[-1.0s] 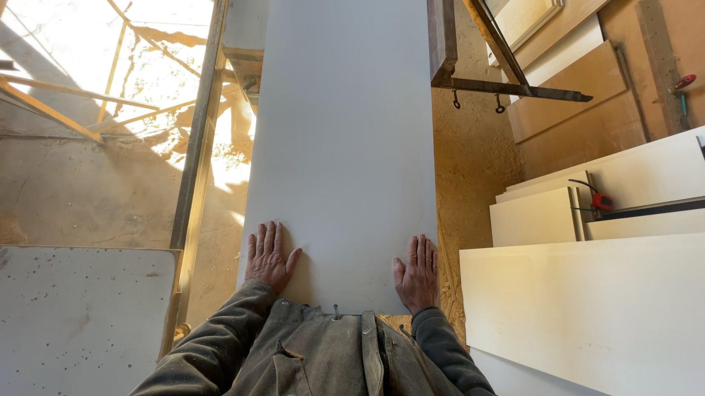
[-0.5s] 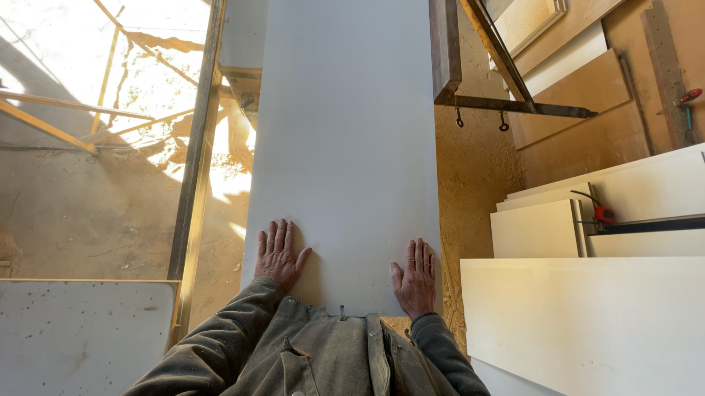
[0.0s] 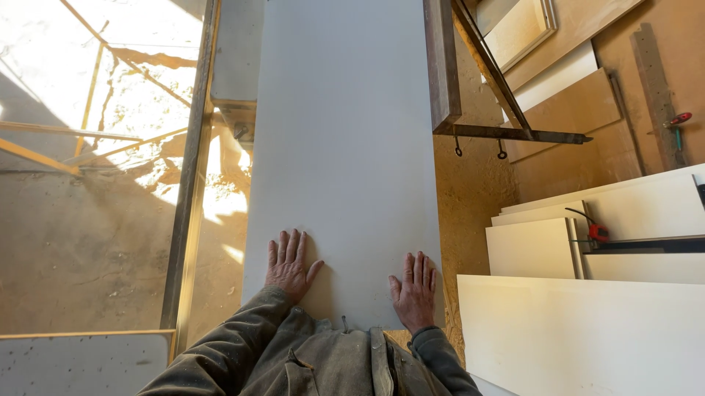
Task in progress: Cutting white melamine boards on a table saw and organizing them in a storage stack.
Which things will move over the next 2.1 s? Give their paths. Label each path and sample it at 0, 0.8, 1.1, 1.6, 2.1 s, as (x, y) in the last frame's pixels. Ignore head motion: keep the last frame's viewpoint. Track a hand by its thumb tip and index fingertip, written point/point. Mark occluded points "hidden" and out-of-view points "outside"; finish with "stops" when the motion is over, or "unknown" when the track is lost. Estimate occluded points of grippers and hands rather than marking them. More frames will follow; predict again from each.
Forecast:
long white melamine board: (344, 165) (346, 123) (348, 101) (351, 83) (353, 71)
left hand: (320, 263)/(300, 233) (333, 231)/(333, 191) (326, 213)/(337, 174) (324, 189)/(337, 153) (330, 163)/(340, 128)
right hand: (392, 278)/(411, 253) (381, 234)/(387, 195) (380, 218)/(386, 178) (380, 190)/(389, 153) (380, 169)/(389, 132)

